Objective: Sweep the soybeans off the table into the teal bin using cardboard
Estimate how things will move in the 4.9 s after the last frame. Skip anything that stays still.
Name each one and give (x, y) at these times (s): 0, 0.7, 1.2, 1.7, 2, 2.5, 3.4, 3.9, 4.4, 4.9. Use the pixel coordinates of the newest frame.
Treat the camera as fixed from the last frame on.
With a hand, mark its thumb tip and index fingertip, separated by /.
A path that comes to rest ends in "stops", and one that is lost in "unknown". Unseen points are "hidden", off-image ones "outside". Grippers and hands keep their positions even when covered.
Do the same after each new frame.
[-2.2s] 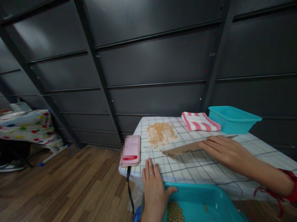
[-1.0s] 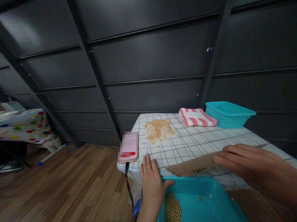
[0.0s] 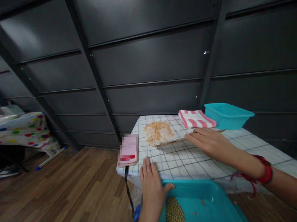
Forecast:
brown cardboard piece: (183, 140) (181, 146) (184, 148) (191, 152) (197, 155) (207, 162) (181, 121) (178, 127) (182, 134) (182, 143)
right hand: (195, 137)/(187, 138) (191, 144)/(184, 145) (197, 149)/(188, 149) (209, 152)/(197, 153) (222, 152)/(206, 155) (243, 158)/(220, 160) (192, 119)/(182, 116) (189, 124)/(177, 120) (190, 128)/(183, 128) (189, 138)/(183, 140)

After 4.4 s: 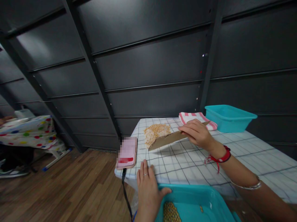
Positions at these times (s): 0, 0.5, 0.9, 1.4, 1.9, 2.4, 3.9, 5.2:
brown cardboard piece: (175, 137) (175, 146) (174, 131) (174, 132) (171, 137) (170, 137) (168, 142) (169, 148)
right hand: (184, 131)/(177, 131) (181, 141)/(177, 143) (181, 125)/(177, 127) (183, 128)/(174, 129) (180, 132)/(172, 134) (178, 133)/(170, 136) (176, 139)/(169, 142) (179, 144)/(171, 147)

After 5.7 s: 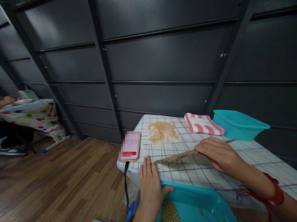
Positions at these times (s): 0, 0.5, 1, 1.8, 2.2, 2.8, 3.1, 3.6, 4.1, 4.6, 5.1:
brown cardboard piece: (189, 154) (191, 151) (192, 155) (217, 164) (219, 165) (221, 168) (210, 162) (193, 128) (183, 129) (184, 131) (185, 134)
left hand: (167, 186)/(155, 164) (168, 187)/(155, 163) (167, 185)/(152, 159) (167, 186)/(155, 159) stops
right hand: (205, 149)/(195, 152) (207, 148)/(195, 149) (208, 147)/(200, 152) (239, 160)/(222, 160) (240, 161)/(225, 163) (241, 165)/(227, 166) (226, 159)/(215, 161) (203, 126)/(193, 125) (194, 128)/(182, 126) (196, 129)/(184, 129) (198, 131)/(186, 132)

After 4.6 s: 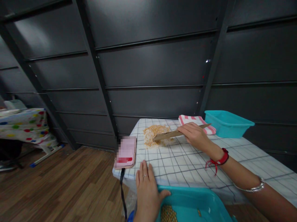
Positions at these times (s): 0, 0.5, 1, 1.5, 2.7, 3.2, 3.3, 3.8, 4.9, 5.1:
brown cardboard piece: (176, 133) (177, 136) (177, 141) (177, 143) (188, 154) (192, 162) (192, 163) (195, 166) (207, 177) (209, 179)
right hand: (186, 131)/(176, 131) (188, 133)/(178, 134) (188, 136)/(179, 138) (188, 139)/(178, 140) (205, 150)/(193, 152) (210, 157)/(198, 160) (211, 158)/(199, 161) (213, 162)/(201, 166) unknown

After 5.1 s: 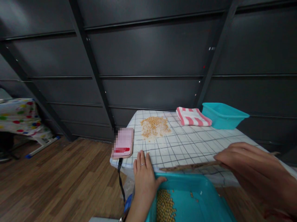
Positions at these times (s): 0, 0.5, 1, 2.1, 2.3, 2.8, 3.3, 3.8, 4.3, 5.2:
brown cardboard piece: (207, 166) (195, 157) (181, 135) (173, 143) (171, 144) (170, 141) (165, 137) (163, 136) (162, 138) (163, 134)
left hand: (159, 175)/(148, 153) (160, 176)/(148, 153) (160, 176)/(148, 153) (160, 177)/(148, 157) (161, 177)/(150, 161) (160, 177)/(151, 162) (160, 177)/(151, 163) (160, 178)/(153, 165) stops
right hand: (227, 160)/(216, 166) (209, 156)/(197, 159) (186, 135)/(181, 135) (179, 144)/(174, 144) (178, 144)/(173, 145) (184, 135)/(176, 137) (179, 129)/(172, 132) (178, 125)/(169, 130) (176, 126)/(168, 131) (175, 122)/(169, 127)

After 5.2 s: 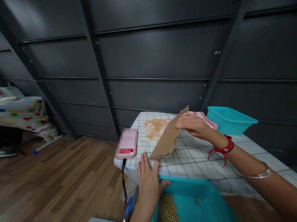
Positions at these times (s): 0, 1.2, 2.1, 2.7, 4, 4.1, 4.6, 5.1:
brown cardboard piece: (169, 136) (183, 139) (193, 150) (184, 139) (165, 124) (166, 125) (169, 126) (170, 133)
left hand: (165, 182)/(157, 168) (165, 181)/(155, 165) (164, 181)/(152, 159) (164, 181)/(155, 163) stops
right hand: (182, 125)/(175, 130) (197, 131)/(189, 135) (213, 143)/(202, 146) (194, 139)/(184, 140) (166, 124)/(164, 125) (170, 124)/(167, 125) (177, 123)/(171, 124) (180, 130)/(173, 132)

